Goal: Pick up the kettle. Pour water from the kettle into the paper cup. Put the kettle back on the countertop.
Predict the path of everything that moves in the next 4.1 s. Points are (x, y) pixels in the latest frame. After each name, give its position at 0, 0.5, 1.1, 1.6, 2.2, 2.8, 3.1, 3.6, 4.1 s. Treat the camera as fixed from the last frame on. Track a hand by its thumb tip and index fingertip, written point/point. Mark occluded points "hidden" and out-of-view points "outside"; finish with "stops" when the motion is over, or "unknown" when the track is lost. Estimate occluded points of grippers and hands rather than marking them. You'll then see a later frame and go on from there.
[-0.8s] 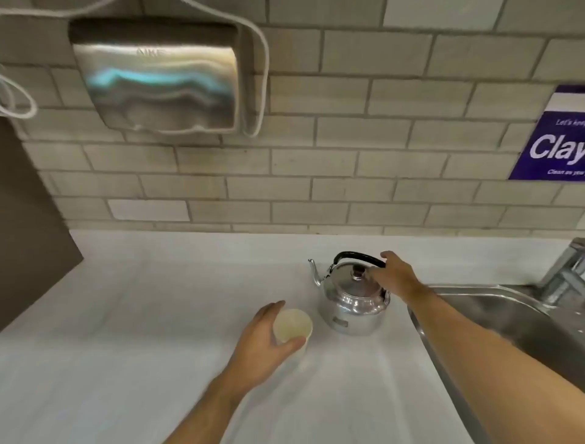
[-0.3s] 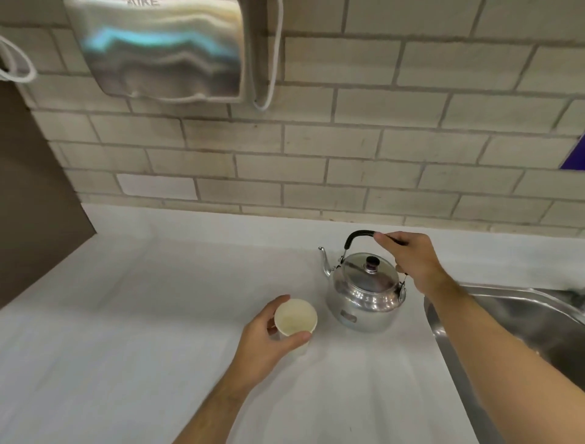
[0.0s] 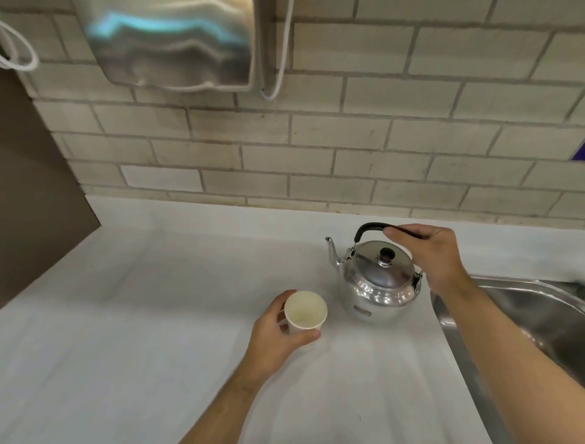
silver kettle with black handle: (378, 281) (400, 319) (413, 325) (420, 327) (420, 324) (419, 324) (406, 335) (381, 307) (374, 304)
left hand: (318, 337)/(299, 296) (319, 335)/(303, 300) (326, 340)/(309, 301) (324, 341)/(309, 303) (324, 341)/(308, 304) (323, 341)/(308, 303) (323, 341)/(307, 303) (322, 340)/(307, 304) (298, 350)/(298, 309)
right hand: (385, 233)/(390, 231) (378, 261)/(381, 252) (369, 271)/(372, 261) (373, 272)/(374, 265) (370, 270)/(374, 263) (374, 267)/(375, 260) (385, 272)/(389, 266) (386, 254)/(394, 255) (383, 244)/(384, 245)

